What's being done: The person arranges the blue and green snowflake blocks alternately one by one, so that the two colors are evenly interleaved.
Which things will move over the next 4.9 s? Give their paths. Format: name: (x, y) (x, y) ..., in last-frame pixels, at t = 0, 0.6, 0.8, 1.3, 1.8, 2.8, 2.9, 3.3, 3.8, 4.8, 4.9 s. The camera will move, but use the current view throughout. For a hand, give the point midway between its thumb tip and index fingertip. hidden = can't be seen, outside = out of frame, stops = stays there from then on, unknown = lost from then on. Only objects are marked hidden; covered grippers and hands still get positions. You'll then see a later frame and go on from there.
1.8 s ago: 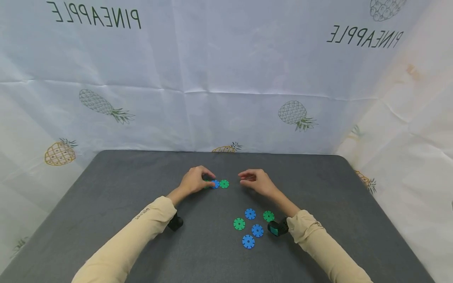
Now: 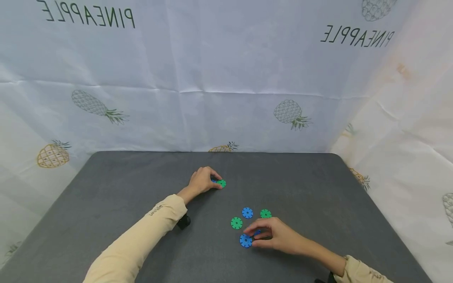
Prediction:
blue snowflake block: (246, 241) (246, 247) (251, 260) (254, 266) (254, 266) (254, 267) (255, 266) (255, 262) (257, 255) (256, 220) (256, 216)
right hand: (248, 242) (236, 247) (236, 252) (251, 259) (253, 269) (253, 273) (254, 271) (254, 267) (256, 260) (258, 224) (257, 220)

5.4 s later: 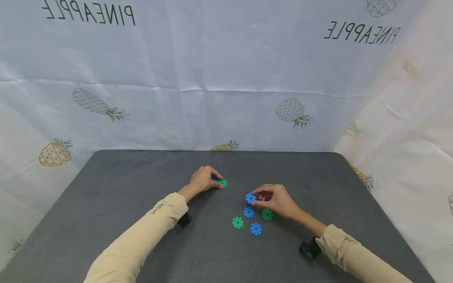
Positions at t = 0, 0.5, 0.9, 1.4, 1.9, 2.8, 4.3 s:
blue snowflake block: (251, 198) (241, 189) (238, 183) (235, 182) stops
left hand: (223, 185) (222, 185) (223, 184) (223, 184) (223, 184) (223, 185) (234, 184)
right hand: (253, 202) (242, 192) (238, 185) (235, 183) (231, 183) (232, 184) (262, 197)

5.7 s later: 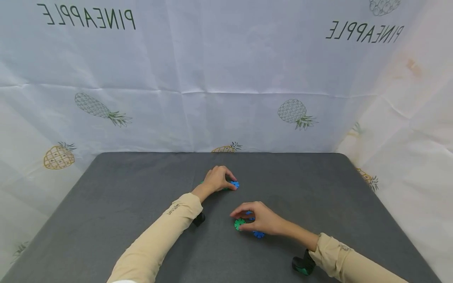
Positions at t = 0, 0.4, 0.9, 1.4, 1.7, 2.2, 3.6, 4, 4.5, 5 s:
green snowflake block: (240, 225) (239, 246) (241, 263) (241, 263) (241, 264) (241, 264) (249, 230) (255, 211) (257, 195) (249, 188)
right hand: (234, 226) (229, 237) (240, 260) (243, 268) (240, 269) (239, 270) (250, 235) (257, 215) (260, 198) (252, 191)

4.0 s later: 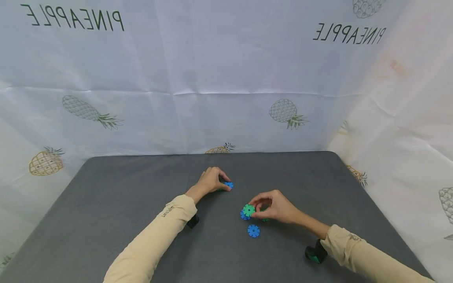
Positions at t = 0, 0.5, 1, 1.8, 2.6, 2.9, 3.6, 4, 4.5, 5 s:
green snowflake block: (248, 210) (250, 194) (243, 188) (238, 185) stops
left hand: (230, 188) (230, 187) (230, 188) (230, 187) (230, 188) (231, 187) (237, 187) stops
right hand: (251, 214) (253, 197) (246, 190) (241, 187) (239, 187) (240, 187) (254, 188) (257, 210) (258, 232) (255, 232)

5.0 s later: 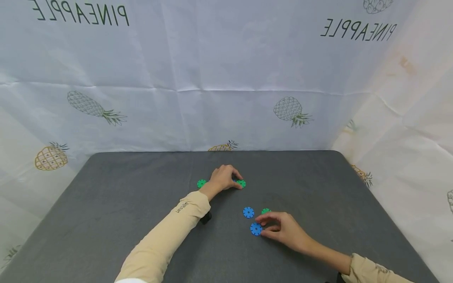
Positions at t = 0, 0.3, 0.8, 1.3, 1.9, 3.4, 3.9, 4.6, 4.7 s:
blue snowflake block: (256, 229) (256, 229) (260, 245) (261, 249) (262, 250) (261, 248) (260, 246) (260, 240) (259, 237)
right hand: (258, 231) (252, 230) (251, 233) (258, 245) (260, 254) (261, 253) (259, 251) (260, 246) (260, 243)

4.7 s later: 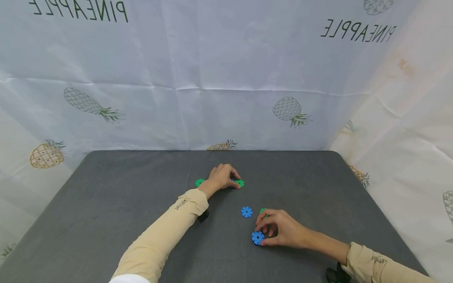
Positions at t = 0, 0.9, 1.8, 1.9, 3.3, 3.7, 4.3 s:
blue snowflake block: (258, 237) (260, 206) (258, 183) (257, 182) (250, 184) stops
right hand: (258, 243) (261, 210) (260, 186) (259, 185) (252, 185) stops

